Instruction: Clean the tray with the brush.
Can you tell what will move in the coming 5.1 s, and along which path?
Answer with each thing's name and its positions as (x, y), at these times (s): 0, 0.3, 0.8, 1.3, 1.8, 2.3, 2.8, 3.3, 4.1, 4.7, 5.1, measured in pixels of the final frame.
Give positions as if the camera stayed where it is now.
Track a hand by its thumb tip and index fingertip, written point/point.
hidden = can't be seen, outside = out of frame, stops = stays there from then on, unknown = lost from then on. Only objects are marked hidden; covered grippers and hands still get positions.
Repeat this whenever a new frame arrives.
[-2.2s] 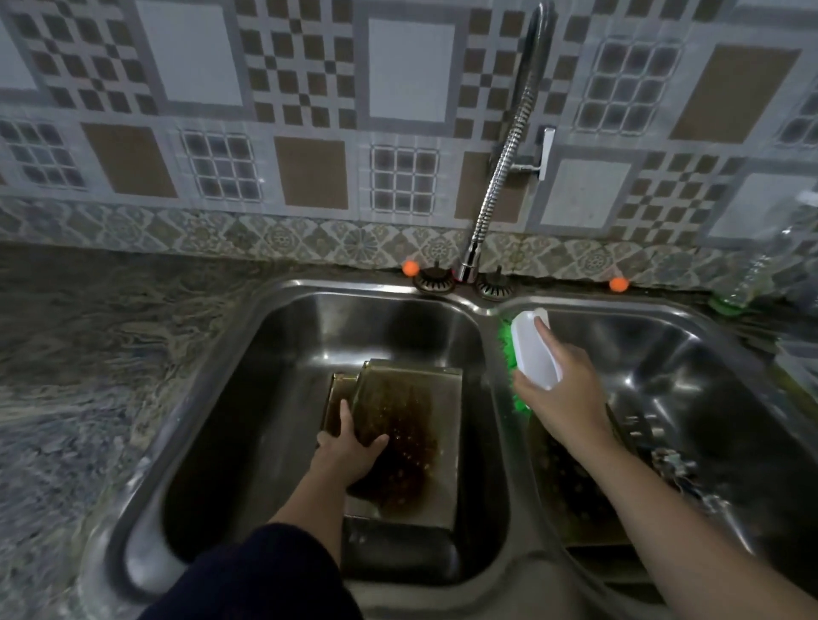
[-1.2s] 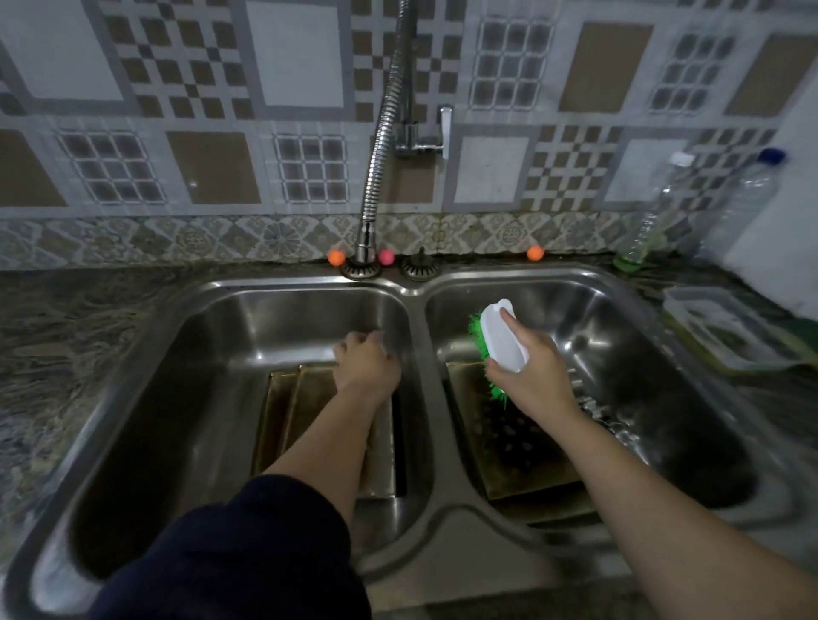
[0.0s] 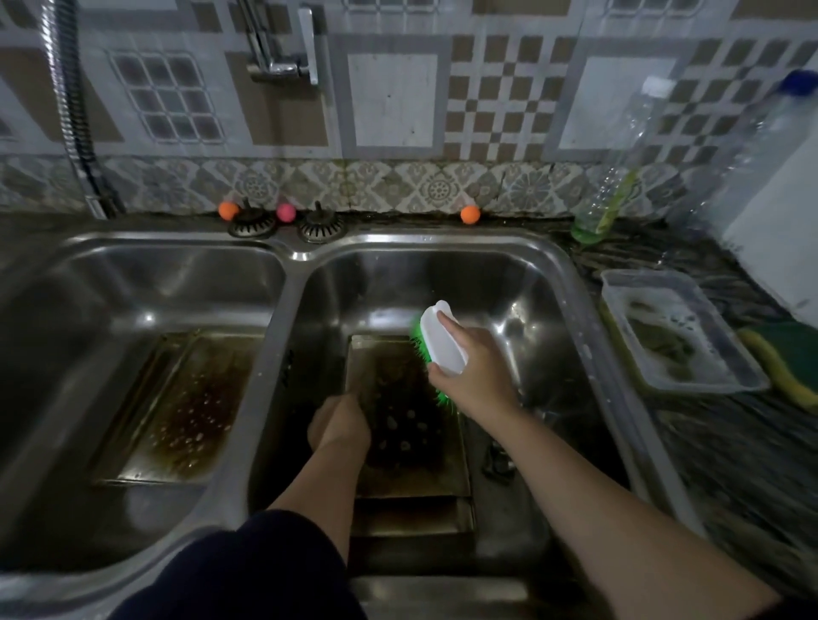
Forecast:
white scrub brush with green bristles: (438, 344) (449, 341) (624, 273) (671, 293) (408, 268) (417, 260) (499, 250) (488, 241) (516, 188) (510, 146) (523, 153)
stained metal baking tray: (406, 415) (405, 413) (409, 404) (427, 348) (448, 347) (450, 362) (463, 335) (443, 320) (450, 298) (448, 305) (425, 330)
left hand: (346, 416)/(345, 412) (355, 408)/(355, 401) (371, 387)/(364, 344) (374, 343)/(361, 303) (378, 336)/(372, 282) (378, 352)/(380, 294) (402, 329)/(400, 270) (384, 319)/(380, 262) (414, 354)/(440, 264) (398, 312)/(396, 265) (357, 285)/(342, 232)
right hand: (429, 362)/(443, 306) (438, 359)/(455, 301) (606, 284)/(641, 221) (652, 301)/(671, 246) (397, 296)/(414, 227) (402, 287)/(413, 215) (484, 264)/(505, 204) (487, 272)/(475, 216) (466, 156)/(547, 124) (479, 175)/(528, 138) (505, 187)/(547, 139)

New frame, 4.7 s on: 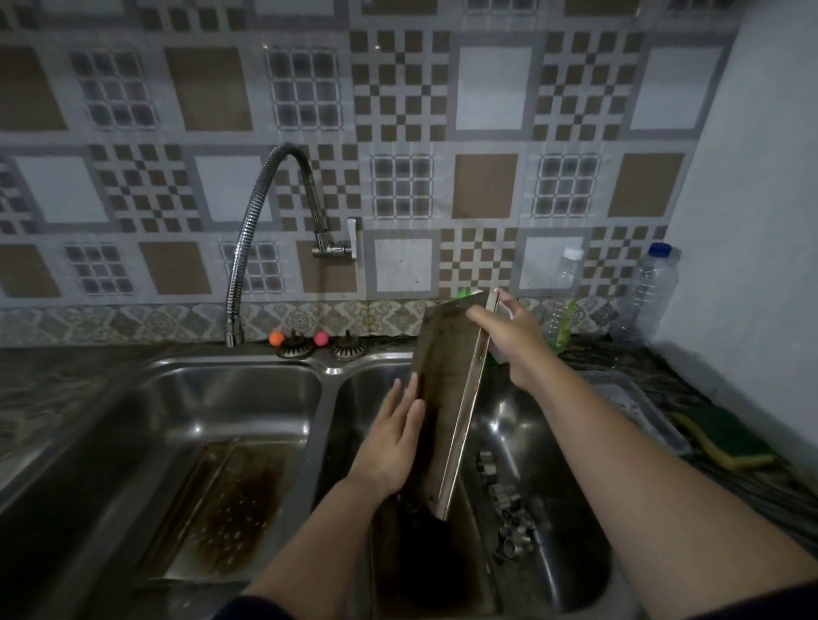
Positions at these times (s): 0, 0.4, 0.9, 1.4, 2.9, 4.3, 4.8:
white scrub brush with green bristles: (481, 297) (488, 301) (524, 324) (438, 405) (375, 400) (420, 396) (364, 426)
stained metal baking tray: (450, 399) (430, 417) (440, 419) (414, 384) (334, 345) (327, 401) (236, 467)
left hand: (419, 399)/(414, 369) (390, 383)/(377, 349) (387, 375)/(374, 343) (380, 361)/(352, 334) (327, 320)/(303, 281) (286, 405)/(252, 378) (199, 473)/(170, 449)
right hand: (464, 313)/(491, 291) (479, 321)/(502, 292) (504, 307)/(523, 297) (428, 430)/(449, 360) (323, 430)/(385, 354) (399, 386)/(421, 350) (352, 427)/(371, 378)

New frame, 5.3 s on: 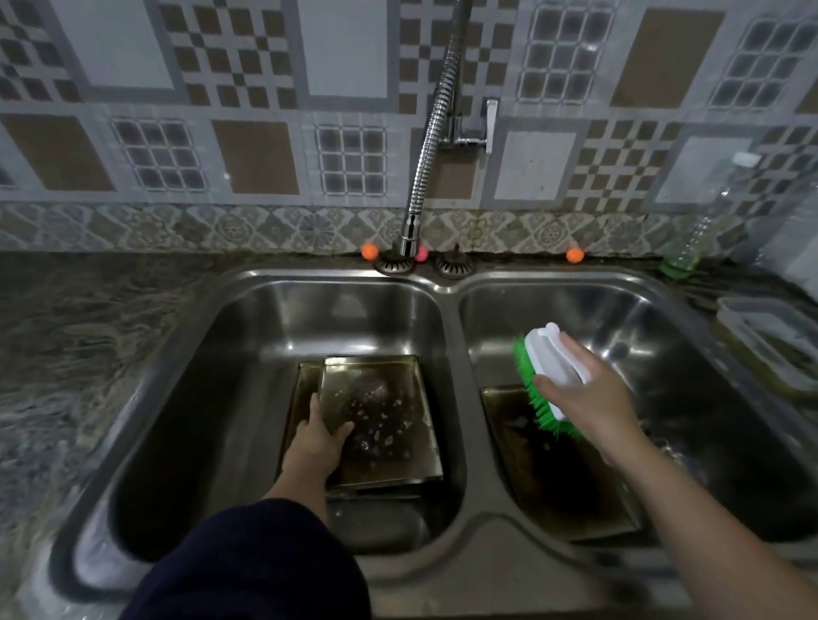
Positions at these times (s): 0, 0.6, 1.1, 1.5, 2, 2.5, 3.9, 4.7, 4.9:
white scrub brush with green bristles: (547, 375) (550, 374) (663, 338) (766, 296) (785, 330) (786, 308) (642, 302) (693, 255) (704, 237)
stained metal baking tray: (559, 467) (559, 467) (559, 467) (559, 467) (564, 449) (591, 420) (631, 337) (636, 305) (656, 284)
left hand: (350, 421)/(310, 391) (353, 391)/(320, 363) (529, 374)/(513, 345) (530, 446)/(492, 438) (540, 450)/(521, 428) (560, 401)/(539, 365) (585, 327)/(580, 278) (610, 350)/(631, 284) (631, 374)/(661, 298)
right hand: (539, 373)/(558, 327) (529, 371)/(555, 324) (657, 344)/(662, 292) (758, 306)/(769, 254) (777, 339)/(793, 296) (778, 317)/(793, 271) (632, 309)/(660, 259) (678, 225)/(714, 209) (659, 232)/(715, 206)

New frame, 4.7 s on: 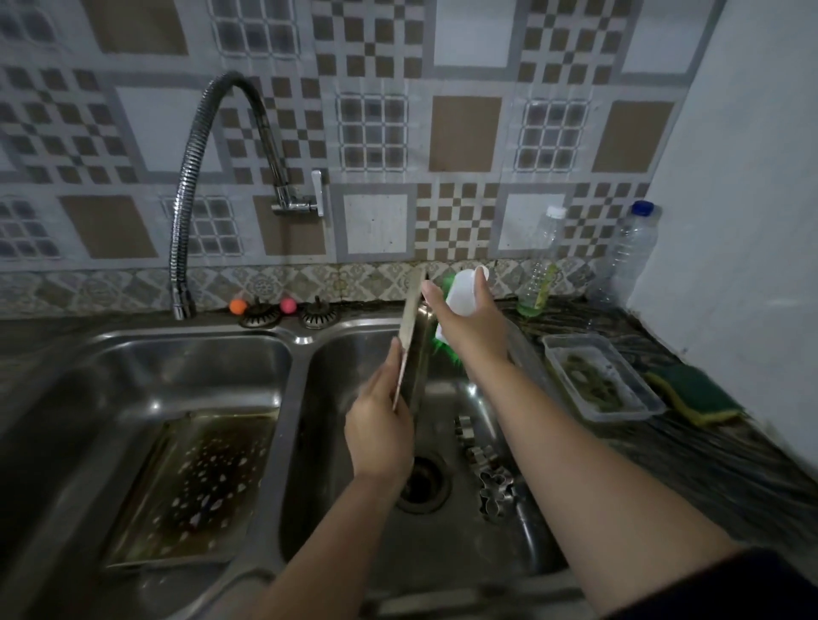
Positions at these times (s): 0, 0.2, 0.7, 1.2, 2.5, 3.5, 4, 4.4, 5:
white scrub brush with green bristles: (459, 304) (467, 288) (460, 267) (499, 294) (457, 289) (399, 338) (364, 417) (273, 455) (278, 409)
stained metal baking tray: (414, 352) (433, 332) (430, 382) (430, 405) (440, 362) (345, 290) (341, 332) (256, 372) (217, 454)
left hand: (392, 396)/(394, 334) (412, 417)/(415, 346) (378, 361)/(367, 338) (369, 376)/(354, 340) (405, 326)/(380, 289) (353, 295)/(299, 234) (264, 366)/(248, 332) (172, 412)/(146, 376) (134, 476)/(115, 436)
right hand: (427, 281)/(482, 262) (420, 286)/(481, 260) (443, 296)/(473, 265) (482, 290)/(503, 268) (446, 287)/(476, 239) (371, 394)/(377, 315) (346, 369)/(359, 342) (241, 411)/(274, 376) (265, 417)/(286, 365)

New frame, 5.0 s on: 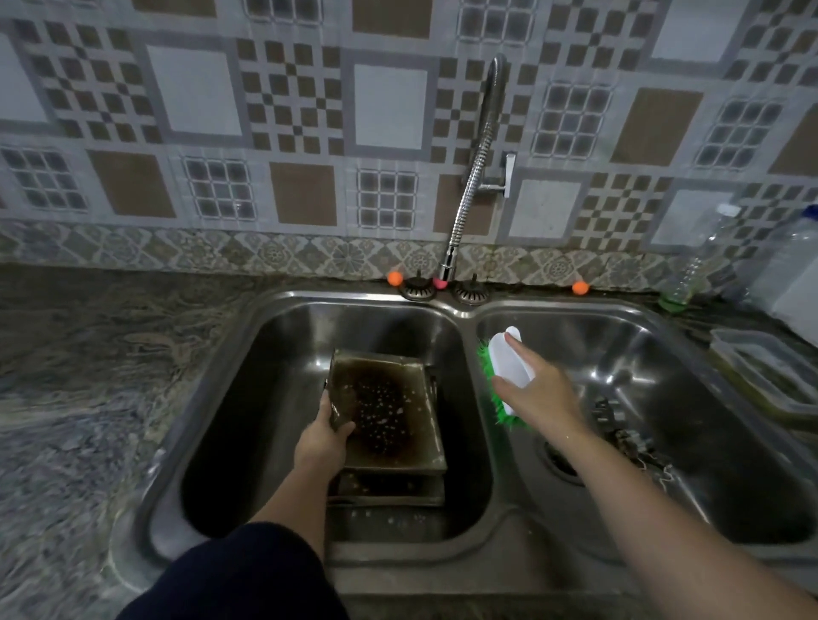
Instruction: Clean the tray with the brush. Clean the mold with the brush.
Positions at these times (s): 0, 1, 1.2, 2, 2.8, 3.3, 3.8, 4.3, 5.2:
white scrub brush with green bristles: (506, 371) (588, 392) (683, 394) (775, 357) (782, 323) (645, 365) (645, 358) (659, 352) (671, 332)
stained metal baking tray: (385, 412) (364, 425) stops
small metal cookie mold: hidden hidden hidden (636, 402) (638, 377) (619, 357) (599, 357) (622, 350) (643, 328)
left hand: (349, 420)/(324, 384) (464, 373)/(466, 357) (548, 381)/(550, 363) (624, 412)/(603, 387) (622, 386)/(610, 371) (607, 367)/(592, 347) (576, 367)/(562, 337) (594, 354)/(582, 338) (650, 319)/(610, 328)
right hand: (498, 376)/(508, 331) (579, 406)/(596, 351) (673, 405)/(698, 358) (771, 355)/(775, 329) (778, 328)/(791, 295) (643, 385)/(645, 344) (640, 374)/(646, 331) (665, 337)/(670, 321) (679, 323)/(681, 304)

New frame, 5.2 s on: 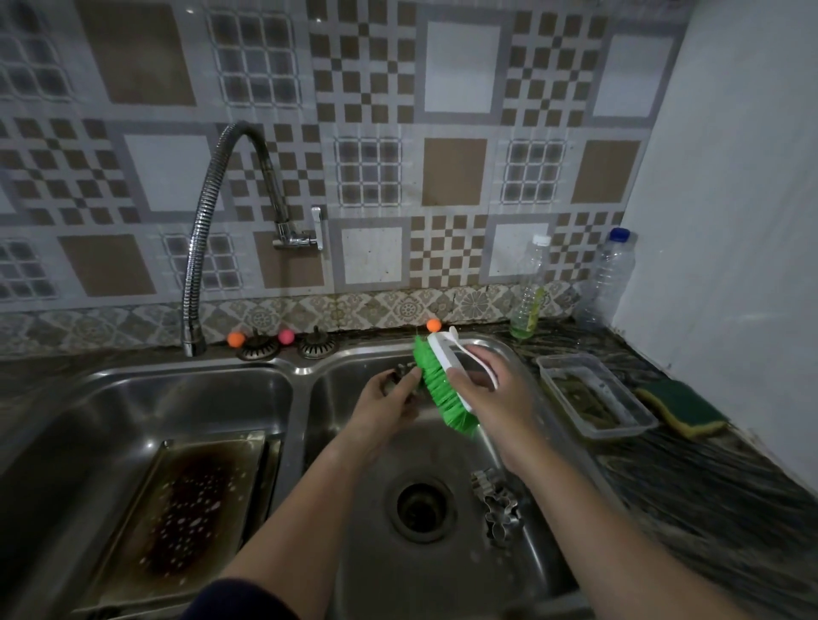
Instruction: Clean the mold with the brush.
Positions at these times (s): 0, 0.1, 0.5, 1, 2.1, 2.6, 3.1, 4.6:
white scrub brush with green bristles: (449, 377) (442, 370) (421, 381) (436, 381) (332, 417) (363, 443) (494, 420) (439, 411)
small metal cookie mold: (405, 381) (413, 388) (404, 385) (393, 381) (202, 482) (200, 497) (198, 511) (198, 511)
small metal cookie mold: hidden hidden hidden hidden hidden hidden (469, 486) (394, 411)
left hand: (427, 367)/(416, 375) (417, 367)/(424, 385) (386, 364)/(426, 380) (388, 365)/(419, 376) (217, 501)/(193, 460) (231, 476)/(218, 447) (412, 451)/(406, 429) (402, 425)/(401, 398)
right hand: (449, 369)/(461, 346) (443, 364)/(458, 338) (420, 387)/(433, 345) (434, 390)/(443, 345) (319, 431)/(338, 391) (355, 459)/(371, 412) (486, 438)/(497, 390) (440, 435)/(439, 385)

